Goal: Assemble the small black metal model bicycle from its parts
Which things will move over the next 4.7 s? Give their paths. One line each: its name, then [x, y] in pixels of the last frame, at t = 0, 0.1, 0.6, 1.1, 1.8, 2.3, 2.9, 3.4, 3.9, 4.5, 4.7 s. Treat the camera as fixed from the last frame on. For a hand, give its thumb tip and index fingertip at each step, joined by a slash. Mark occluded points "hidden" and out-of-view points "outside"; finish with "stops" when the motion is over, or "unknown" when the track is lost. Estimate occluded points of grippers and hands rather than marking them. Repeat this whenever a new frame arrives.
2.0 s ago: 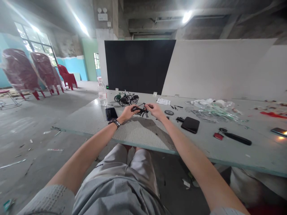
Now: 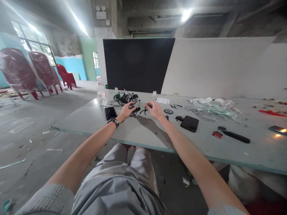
left hand: [137, 107]/[136, 104] [137, 108]/[137, 104] [142, 110]/[137, 110] [139, 109]/[135, 107] [136, 111]/[136, 111] [135, 110]/[137, 110] [135, 108]/[138, 106] [134, 109]/[139, 106] [134, 111]/[137, 106] stops
right hand: [144, 103]/[145, 107] [143, 103]/[144, 107] [140, 105]/[141, 107] [146, 102]/[145, 105] [146, 104]/[145, 108] [141, 108]/[145, 114] [141, 108]/[143, 113] [141, 108]/[143, 113] [143, 105]/[143, 110] [144, 104]/[144, 107] [145, 104]/[143, 107]

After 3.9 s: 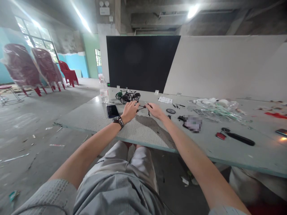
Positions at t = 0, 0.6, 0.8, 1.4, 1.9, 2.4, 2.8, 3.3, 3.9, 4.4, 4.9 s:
black model front fork with mudguard: [148, 110] [148, 108] [148, 108] [148, 108] [146, 108] [147, 107] [147, 108] [148, 106] [147, 106] [145, 105] [144, 104]
left hand: [136, 110]/[139, 105] [138, 105]/[138, 103] [138, 105]/[139, 104] [138, 104]/[138, 100] [138, 103]/[139, 102] [138, 102]/[139, 102] [140, 104]/[141, 105] [144, 107]/[144, 108] [146, 109]/[145, 110] [147, 107]/[141, 110] [145, 107]/[142, 108]
right hand: [145, 104]/[145, 109] [146, 103]/[146, 106] [147, 103]/[146, 106] [147, 103]/[148, 107] [144, 107]/[145, 107] [145, 104]/[143, 105] [145, 104]/[144, 102] [145, 103]/[146, 104] [146, 100]/[145, 104] [145, 102]/[144, 101] [153, 96]/[150, 98]

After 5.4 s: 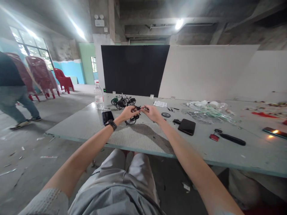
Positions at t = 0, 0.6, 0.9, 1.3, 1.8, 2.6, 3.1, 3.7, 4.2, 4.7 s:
black spoked model wheel: [166, 115] [166, 115] [166, 115] [164, 114] [164, 112] [142, 113] [143, 108] [144, 108] [143, 110] [142, 110]
small thin black screwdriver: [144, 109] [142, 117] stops
left hand: [141, 111]/[136, 114] [135, 108]/[132, 112] [134, 108]/[131, 112] [133, 109]/[132, 113] [133, 109]/[132, 113] [133, 109]/[131, 113] [132, 107]/[129, 111] [133, 111]/[134, 111] stops
right hand: [140, 109]/[140, 111] [143, 116]/[141, 118] [142, 114]/[141, 114] [164, 113]/[166, 112] [162, 113]/[163, 109] [141, 112]/[140, 109] [142, 106]/[142, 105] [143, 107]/[143, 106] [142, 110]/[141, 110] [140, 111]/[138, 109]

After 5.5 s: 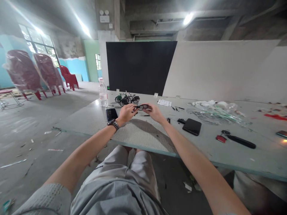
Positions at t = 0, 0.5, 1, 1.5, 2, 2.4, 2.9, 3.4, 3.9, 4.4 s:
black spoked model wheel: [144, 107] [144, 107] [144, 107] [143, 107] [148, 108] [152, 111] [150, 113] stops
left hand: [138, 109]/[137, 109] [140, 111]/[138, 105] [141, 109]/[140, 106] [140, 109]/[140, 106] [140, 110]/[139, 107] [140, 114]/[139, 114] [138, 114]/[139, 114] [138, 114]/[136, 114] [138, 113]/[135, 111] [137, 114]/[137, 111]
right hand: [142, 109]/[141, 106] [142, 108]/[142, 106] [142, 108]/[141, 107] [141, 108]/[141, 107] [148, 109]/[148, 105] [150, 112]/[152, 110] [146, 109]/[145, 107] [136, 114]/[135, 112] [138, 112]/[137, 112] [139, 112]/[141, 112]

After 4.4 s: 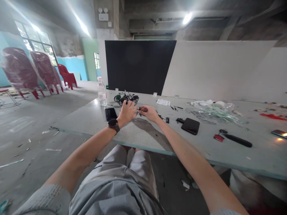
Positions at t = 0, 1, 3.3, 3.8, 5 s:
right hand: [138, 111]/[140, 111] [138, 115]/[138, 110] [157, 112]/[155, 111] [154, 114]/[154, 114] [139, 111]/[139, 110]

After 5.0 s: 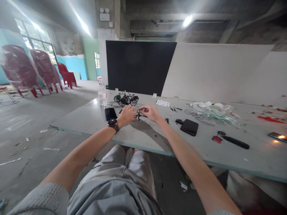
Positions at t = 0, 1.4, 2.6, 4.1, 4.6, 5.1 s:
black model bicycle frame with rear wheel: [135, 115] [134, 112] [134, 112] [133, 113] [131, 116] [130, 117]
black spoked model wheel: [143, 112] [140, 110] [142, 110] [141, 114] [139, 116] [137, 116]
left hand: [137, 117]/[136, 112] [136, 113]/[133, 112] [137, 109]/[138, 109] [139, 109]/[141, 108] [138, 112]/[141, 111] [136, 112]/[139, 110]
right hand: [139, 111]/[138, 111] [136, 112]/[137, 108] [138, 111]/[140, 107] [139, 111]/[139, 109] [137, 113]/[138, 112] [136, 116]/[138, 112]

